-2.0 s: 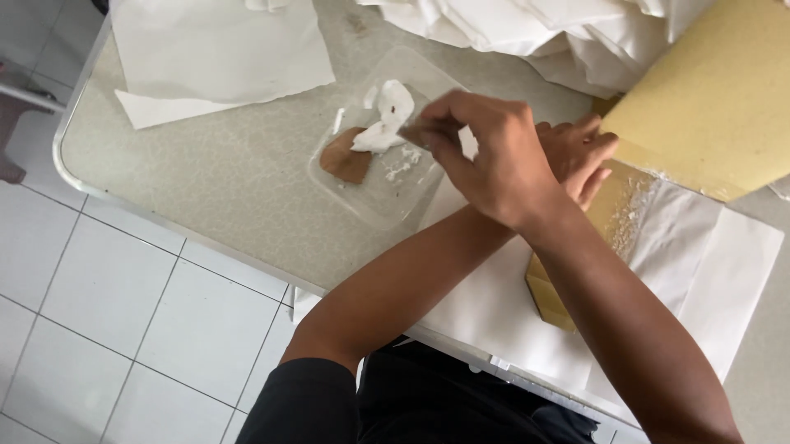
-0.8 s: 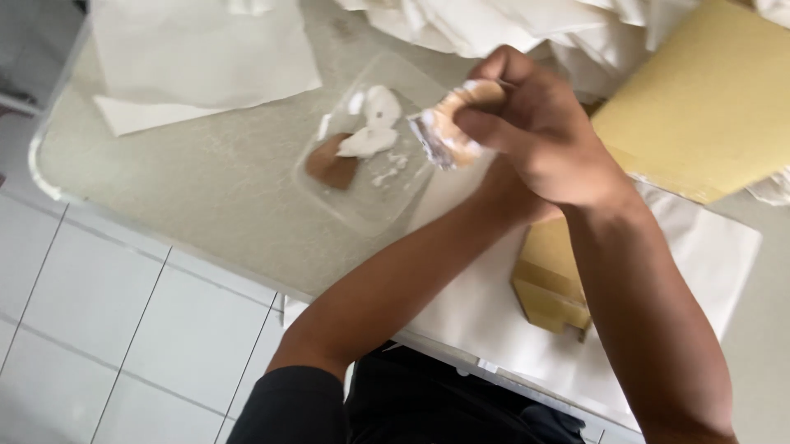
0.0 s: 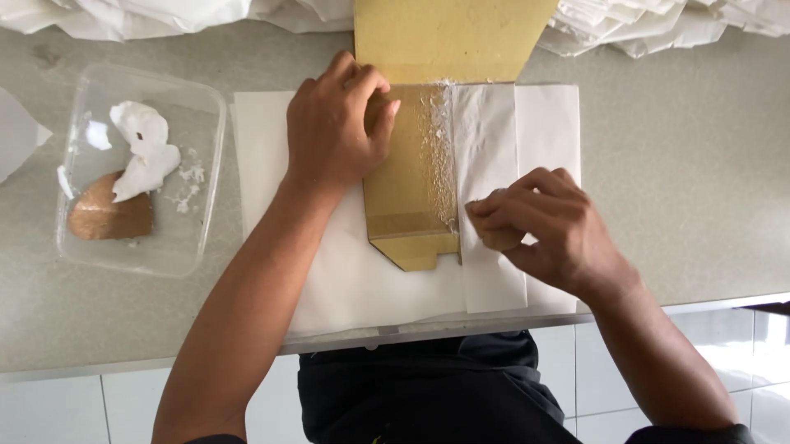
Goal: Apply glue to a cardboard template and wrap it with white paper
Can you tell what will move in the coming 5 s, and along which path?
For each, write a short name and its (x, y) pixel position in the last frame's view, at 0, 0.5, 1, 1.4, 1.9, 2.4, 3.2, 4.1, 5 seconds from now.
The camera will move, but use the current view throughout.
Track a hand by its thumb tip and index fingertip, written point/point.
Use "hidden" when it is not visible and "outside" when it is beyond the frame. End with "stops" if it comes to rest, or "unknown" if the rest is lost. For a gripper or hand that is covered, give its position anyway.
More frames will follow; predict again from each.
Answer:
brown cardboard glue spreader: (494, 227) (480, 254) (475, 245) (474, 213) (467, 292) (469, 264) (479, 272) (118, 174) (106, 164)
left hand: (392, 103)/(378, 100) (392, 104)/(377, 97) (392, 104)/(377, 97) (393, 104)/(377, 96) (391, 104)/(375, 95) (391, 103)/(375, 95) (392, 103)/(377, 96) (400, 90)/(388, 83) (404, 99)/(392, 86)
right hand: (489, 207)/(490, 228) (473, 232)/(480, 250) (469, 235)/(469, 236) (470, 208)/(466, 201) (465, 283)/(470, 290) (465, 260)/(466, 254) (477, 276)/(477, 281) (138, 163)/(115, 173) (106, 169)/(92, 167)

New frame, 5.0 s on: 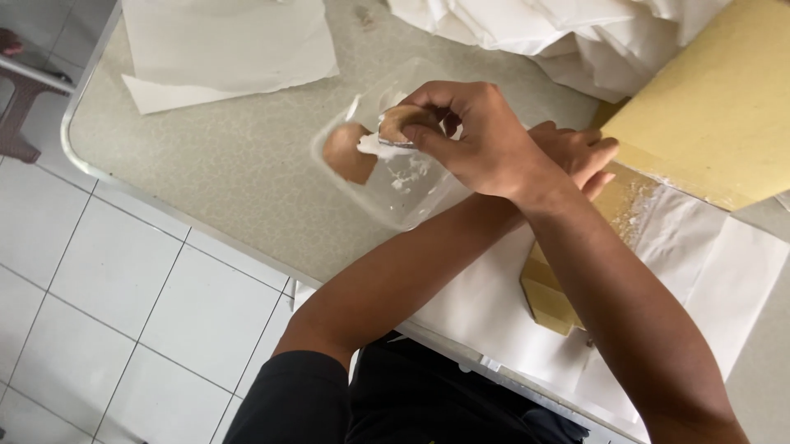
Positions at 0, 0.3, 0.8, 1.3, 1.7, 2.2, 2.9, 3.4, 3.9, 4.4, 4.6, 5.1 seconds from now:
brown cardboard glue spreader: (405, 126) (421, 114) (631, 186) (753, 380) (648, 358) (631, 352) (653, 348) (616, 316) (659, 324) (587, 317) (583, 327) (584, 339)
left hand: (609, 173)/(603, 157) (608, 173)/(594, 156) (603, 186)/(597, 163) (614, 171)/(585, 172) stops
right hand: (403, 129)/(395, 124) (423, 124)/(428, 122) (650, 187)/(666, 160) (735, 384)/(765, 379) (629, 357)/(629, 375) (611, 357)/(610, 367) (651, 344)/(642, 330) (620, 311)/(616, 303) (639, 323)/(629, 313) (609, 308)/(594, 326) (604, 306)/(581, 329) (595, 308)/(569, 333)

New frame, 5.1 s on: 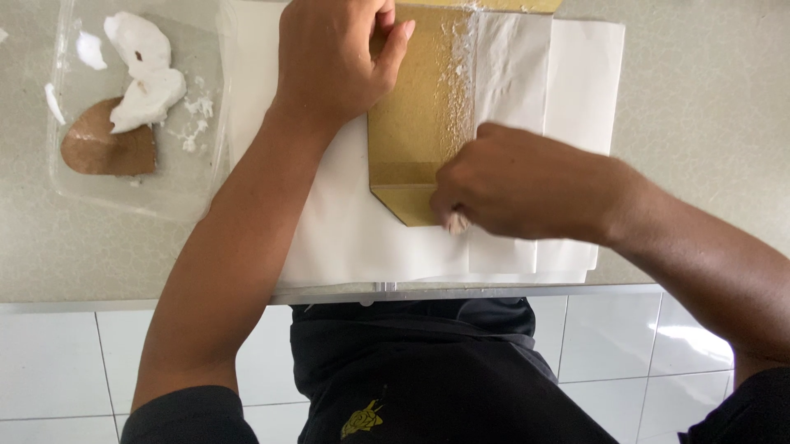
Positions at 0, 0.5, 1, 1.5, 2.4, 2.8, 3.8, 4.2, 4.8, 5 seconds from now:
brown cardboard glue spreader: (456, 220) (471, 196) (465, 219) (458, 261) (512, 230) (507, 238) (502, 216) (501, 210) (512, 190) (497, 163)
right hand: (452, 183)/(441, 221) (475, 189)/(460, 214) (467, 221)/(459, 232) (468, 243)/(463, 264) (485, 246)/(488, 258) (482, 253)/(481, 265) (484, 236)/(482, 240) (496, 219)/(491, 216) (513, 189)/(503, 182) (489, 168)/(487, 165)

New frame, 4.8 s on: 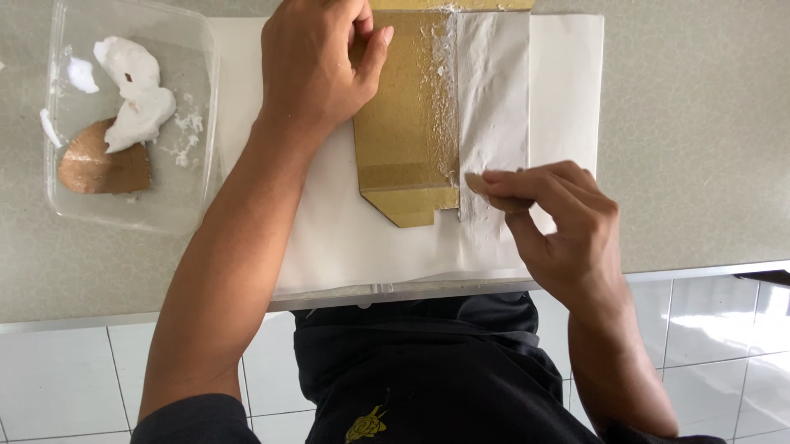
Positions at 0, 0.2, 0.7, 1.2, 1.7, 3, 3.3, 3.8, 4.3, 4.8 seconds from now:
brown cardboard glue spreader: (496, 191) (480, 166) (476, 203) (457, 195) (183, 123) (157, 103) stops
white paper sheet: (473, 146) (473, 146) (473, 146) (473, 146) (473, 146) (473, 146) (473, 146) (479, 139) (481, 140) (493, 143)
left hand: (382, 31)/(357, 38) (383, 32)/(356, 36) (383, 33)/(358, 36) (381, 27)/(362, 39) (376, 28)/(361, 29) outside outside (368, 17)/(355, 22) (371, 25)/(357, 27) (371, 28)/(359, 28)
right hand: (497, 190)/(486, 184) (473, 171)/(470, 168) (470, 193)/(469, 198) (465, 189)/(446, 189) (163, 104)/(169, 123) outside (507, 15)/(526, 21) (503, 27)/(512, 22) (506, 31)/(513, 29) (519, 34)/(522, 29)

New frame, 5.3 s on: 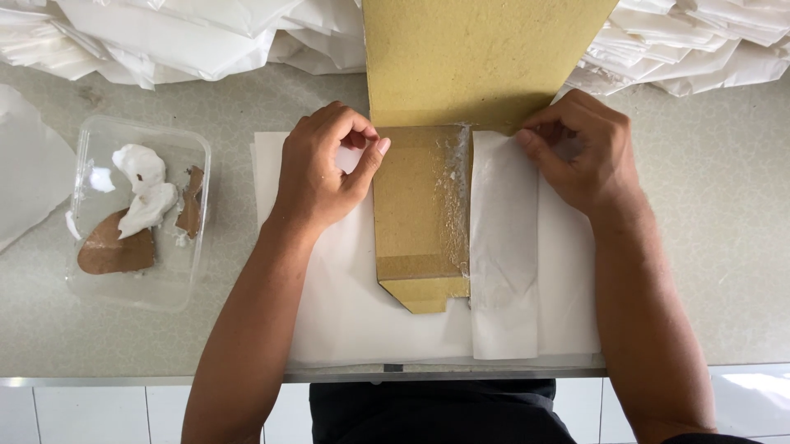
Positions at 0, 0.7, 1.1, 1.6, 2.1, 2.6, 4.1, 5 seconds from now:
white paper sheet: (489, 244) (491, 247) (491, 245) (488, 244) (487, 246) (481, 252) (457, 265) (457, 258)
left hand: (385, 141)/(374, 140) (385, 141)/(375, 141) (385, 142)/(374, 142) (385, 141)/(374, 140) (377, 140)/(366, 139) (331, 165)/(300, 115) (471, 139)/(478, 123) (475, 145)/(481, 125)
right hand: (518, 133)/(528, 131) (514, 137)/(518, 142) (538, 137)/(541, 122) (531, 122)/(534, 110) (529, 120)/(539, 116) (570, 110)/(563, 147) (515, 129)/(536, 112) (512, 130)/(537, 115)

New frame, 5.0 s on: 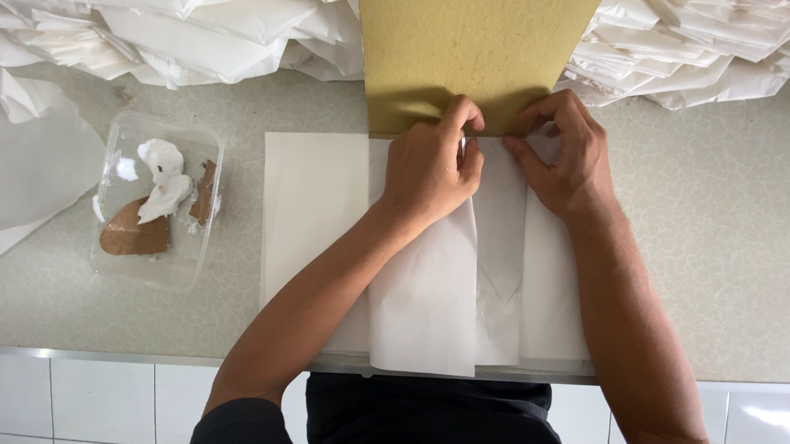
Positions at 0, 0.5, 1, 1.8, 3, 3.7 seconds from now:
left hand: (468, 150)/(474, 131) (470, 152)/(475, 128) (474, 150)/(478, 131) (480, 162)/(481, 140) (459, 199)/(471, 168) (457, 402)/(473, 369)

